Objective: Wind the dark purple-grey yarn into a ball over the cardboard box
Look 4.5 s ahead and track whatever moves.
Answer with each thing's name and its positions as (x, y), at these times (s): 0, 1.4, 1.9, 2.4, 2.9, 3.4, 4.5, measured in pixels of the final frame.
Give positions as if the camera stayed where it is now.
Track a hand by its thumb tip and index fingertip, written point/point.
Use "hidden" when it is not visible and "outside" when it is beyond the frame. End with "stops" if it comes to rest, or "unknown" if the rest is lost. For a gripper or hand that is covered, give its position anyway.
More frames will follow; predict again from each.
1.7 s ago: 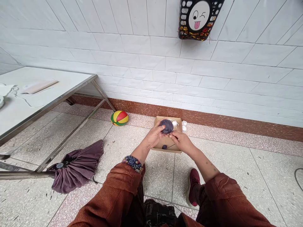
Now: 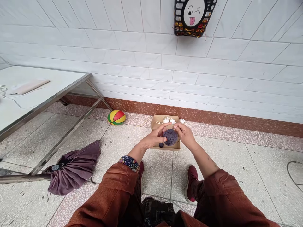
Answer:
large purple-grey yarn ball: (170, 137) (165, 126) (167, 133) (163, 126) (163, 128) (168, 130) (171, 136)
left hand: (168, 140)/(173, 125) (167, 131)/(166, 120) (169, 139)/(171, 125) (165, 129)/(164, 121) (165, 134)/(166, 122) (170, 136)/(171, 124) (172, 141)/(175, 125)
right hand: (174, 126)/(174, 130) (171, 131)/(170, 134) (174, 129)/(172, 131) (169, 133)/(168, 135) (171, 132)/(169, 134) (172, 132)/(169, 131) (174, 127)/(173, 131)

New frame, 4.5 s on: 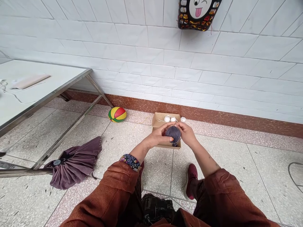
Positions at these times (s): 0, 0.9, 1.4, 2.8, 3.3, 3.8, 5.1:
large purple-grey yarn ball: (173, 135) (172, 135) (171, 132) (169, 129) (166, 131) (167, 128) (169, 124)
left hand: (174, 140)/(177, 124) (173, 137)/(176, 129) (169, 133)/(174, 124) (167, 134)/(170, 122) (167, 136)/(169, 125) (167, 132)/(169, 121) (172, 128)/(172, 119)
right hand: (175, 126)/(174, 129) (175, 125)/(174, 129) (174, 126)/(171, 128) (173, 129)/(170, 131) (175, 128)/(174, 130) (173, 129)/(173, 132) (172, 138)/(169, 140)

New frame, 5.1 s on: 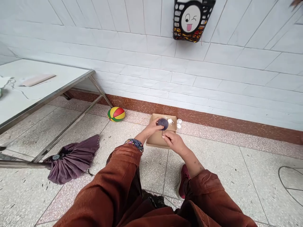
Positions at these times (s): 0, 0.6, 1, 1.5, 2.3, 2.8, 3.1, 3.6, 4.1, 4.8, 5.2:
large purple-grey yarn ball: (162, 124) (165, 148) (153, 148) (147, 158) (145, 154) (153, 168) (148, 155) (152, 162) (150, 173) (152, 181) (143, 166)
left hand: (164, 128)/(165, 120) (164, 154)/(169, 139) (154, 150)/(155, 140) (144, 165)/(151, 145) (147, 161)/(147, 142) (148, 173)/(155, 151) (143, 157)/(150, 147) (155, 168)/(156, 152) (150, 182)/(152, 158) (151, 194)/(154, 161) (147, 176)/(145, 154)
right hand: (163, 137)/(162, 139) (170, 143)/(169, 147) (155, 161)/(155, 163) (153, 146)/(153, 149) (146, 169)/(145, 169) (160, 149)/(160, 153) (160, 158)/(157, 158) (152, 163)/(151, 162) (159, 170)/(157, 171) (157, 155)/(157, 159) (148, 185)/(149, 189)

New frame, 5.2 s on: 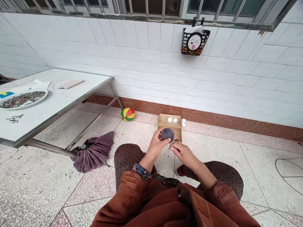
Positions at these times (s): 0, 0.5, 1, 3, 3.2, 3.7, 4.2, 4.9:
large purple-grey yarn ball: (167, 135) (175, 142) (162, 135) (167, 138) (168, 141) (170, 142) (166, 139) (175, 150)
left hand: (171, 139)/(167, 128) (175, 148)/(173, 131) (165, 137)/(161, 131) (171, 144)/(168, 135) (172, 145)/(170, 135) (170, 144)/(172, 131) (165, 140)/(166, 135) (174, 155)/(177, 141)
right hand: (171, 148)/(171, 152) (174, 129)/(174, 133) (166, 154)/(167, 157) (170, 151)/(171, 154) (172, 144)/(172, 147) (175, 140)/(175, 144) (176, 146)/(175, 148) (178, 141)/(176, 144)

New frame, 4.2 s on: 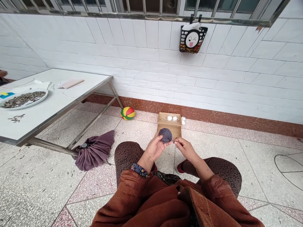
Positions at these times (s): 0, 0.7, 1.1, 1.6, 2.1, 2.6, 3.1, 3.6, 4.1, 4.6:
large purple-grey yarn ball: (165, 136) (174, 145) (164, 137) (172, 143) (162, 137) (172, 144) (162, 139) (177, 153) (167, 141) (176, 152)
left hand: (164, 136)/(164, 131) (173, 150)/(175, 137) (166, 138)/(163, 134) (171, 146)/(172, 134) (165, 138)/(162, 132) (170, 146)/(172, 134) (166, 141)/(163, 133) (178, 158)/(179, 138) (170, 142)/(168, 138) (176, 153)/(176, 138)
right hand: (175, 142)/(174, 144) (176, 137)/(175, 140) (172, 151)/(173, 154) (175, 135)/(174, 139) (172, 152)/(172, 156) (173, 135)/(172, 138) (172, 151)/(171, 155) (180, 131)/(178, 137) (172, 150)/(173, 154) (175, 138)/(175, 141)

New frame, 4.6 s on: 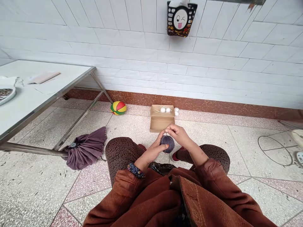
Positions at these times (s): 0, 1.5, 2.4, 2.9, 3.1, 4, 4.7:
large purple-grey yarn ball: (167, 144) (164, 136) (164, 140) (166, 142) (166, 143) (164, 142) (163, 137)
left hand: (167, 145)/(168, 130) (166, 139)/(164, 129) (165, 144)/(165, 129) unknown
right hand: (166, 130)/(167, 134) (168, 136)/(169, 140) (166, 133)/(166, 136) (165, 141)/(165, 144) (167, 131)/(167, 134) (164, 140)/(164, 143) (168, 139)/(168, 142)

